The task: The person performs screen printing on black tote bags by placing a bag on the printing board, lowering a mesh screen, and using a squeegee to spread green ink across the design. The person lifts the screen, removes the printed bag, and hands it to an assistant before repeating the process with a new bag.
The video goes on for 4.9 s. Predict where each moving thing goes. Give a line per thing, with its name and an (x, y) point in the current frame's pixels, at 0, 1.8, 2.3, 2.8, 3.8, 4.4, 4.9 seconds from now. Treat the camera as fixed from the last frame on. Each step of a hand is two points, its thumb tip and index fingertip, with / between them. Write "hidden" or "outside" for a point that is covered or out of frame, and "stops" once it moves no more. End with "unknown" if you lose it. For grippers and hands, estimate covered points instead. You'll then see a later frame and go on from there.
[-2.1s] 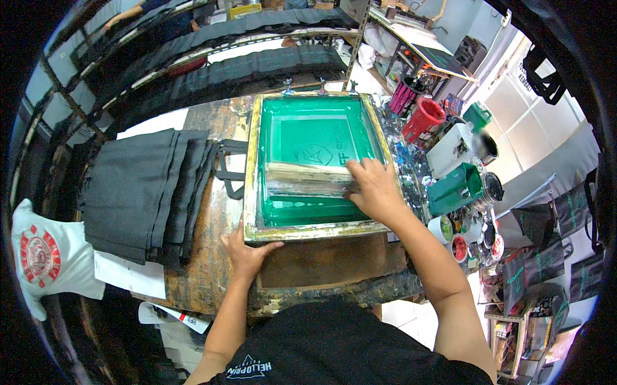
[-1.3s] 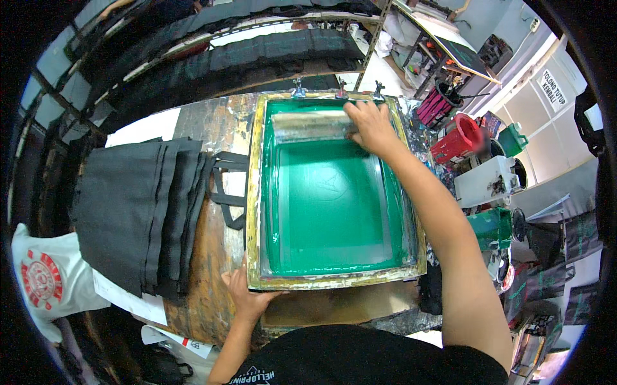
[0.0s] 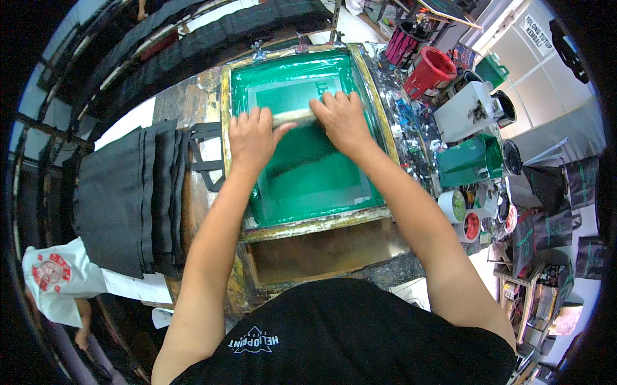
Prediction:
wooden squeegee: (297, 117) (334, 5) hidden hidden (250, 4) outside outside
screen printing frame with green mesh: (307, 144) (336, 51) hidden hidden (293, 54) (274, 42) (273, 49)
black tote bag: (207, 156) (207, 156) (207, 156) (235, 151) (60, 243) hidden hidden
black tote bag: (111, 200) (111, 200) (111, 200) (111, 200) (111, 200) (114, 199) (154, 178)
left hand: (292, 125)/(264, 123) (237, 184)/(213, 175) (246, 168)/(227, 156) (169, 156)/(165, 151) (131, 231)/(126, 222) (146, 202)/(142, 207) (206, 173)/(202, 175)
right hand: (324, 114)/(316, 105) (246, 52)/(270, 4) unknown

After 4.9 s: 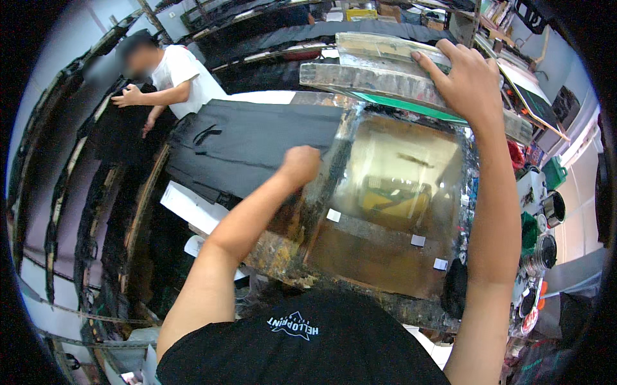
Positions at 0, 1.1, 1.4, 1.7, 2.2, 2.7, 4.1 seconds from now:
wooden squeegee: (400, 54) (418, 83) (407, 72) (394, 148) (390, 201) (394, 160) (405, 121)
screen printing frame with green mesh: (405, 96) (412, 100) (415, 98) (402, 149) (401, 171) (400, 178) (396, 178)
black tote bag: (270, 144) (395, 181) (399, 180) (323, 150) stops
left hand: (314, 163)/(310, 163) (404, 262)/(409, 220) (404, 233)/(398, 194) (342, 178)/(331, 151) (342, 235)/(318, 195) (340, 241)/(319, 200) (403, 125)/(387, 114)
right hand: (420, 57)/(445, 53) (411, 39)/(442, 31) (413, 43)/(441, 48) (418, 165)/(434, 141) (419, 224)/(420, 197) (421, 178)/(419, 153) (422, 134)/(421, 117)

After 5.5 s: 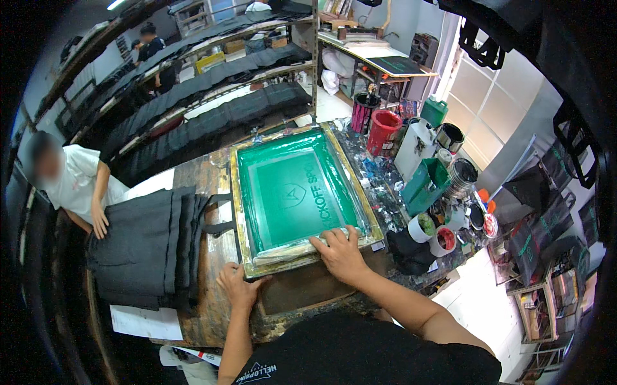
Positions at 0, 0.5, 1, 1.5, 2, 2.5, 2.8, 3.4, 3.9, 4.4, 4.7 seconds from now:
wooden squeegee: (301, 249) (278, 179) (256, 111) (253, 101) (250, 107) (258, 105) (249, 105) (248, 105) (250, 103) (251, 113) (246, 117)
screen printing frame with green mesh: (297, 193) (300, 169) (295, 137) (282, 131) (272, 131) (274, 131) (269, 132) (267, 133) (265, 131) (275, 132) (279, 133)
black tote bag: (220, 214) (220, 214) (291, 208) (219, 209) (153, 251) (69, 231) (69, 231) (69, 231) hidden hidden hidden
black tote bag: (130, 250) (130, 250) (130, 250) (130, 250) (139, 247) (147, 244) (148, 245) (164, 222) (264, 226) (284, 204) (295, 201)
left hand: (266, 279)/(242, 265) (229, 229)/(196, 215) (246, 252)/(234, 237) (137, 230)/(138, 219) (94, 294)/(89, 295) (191, 252)/(172, 246) (187, 261)/(177, 262) (201, 239)/(200, 244) (334, 204)/(324, 204) (324, 231)/(308, 206) (333, 227)/(321, 199)
right hand: (324, 251)/(312, 238) (287, 189)/(298, 162) (257, 110)/(284, 95) (259, 99)/(282, 85) (263, 99)/(290, 87) (275, 98)/(297, 86) (269, 98)/(295, 87) (267, 99)/(293, 89) (270, 97)/(293, 82) (252, 84)/(288, 82) (252, 86)/(287, 85)

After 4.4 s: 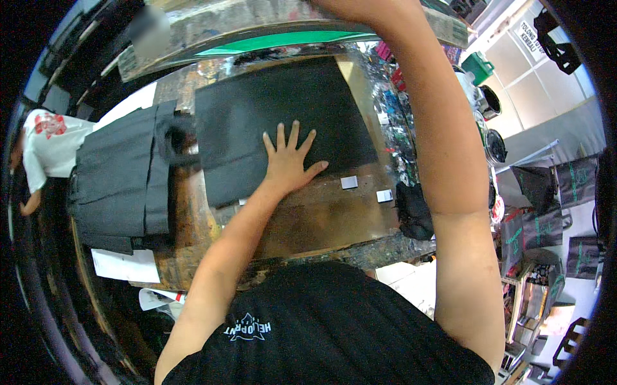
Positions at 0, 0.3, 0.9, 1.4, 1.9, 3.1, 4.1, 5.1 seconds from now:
wooden squeegee: (251, 5) (242, 9) (241, 15) (287, 146) (292, 164) (278, 56) (296, 151) (296, 179)
screen printing frame with green mesh: (284, 34) (291, 36) (284, 41) (292, 121) (296, 121) stops
black tote bag: (281, 125) (296, 122) (196, 130) stops
left hand: (325, 165)/(311, 132) (337, 163)/(327, 127) (267, 126)/(237, 105) (258, 208)/(221, 182) (262, 218)/(221, 189) (278, 68)/(254, 43) (295, 159)/(266, 156) (249, 214)/(220, 194)
right hand: outside outside outside (330, 153)/(320, 125) (334, 164)/(322, 142) (304, 56)/(295, 45) (327, 148)/(321, 140) (321, 192)/(329, 165)

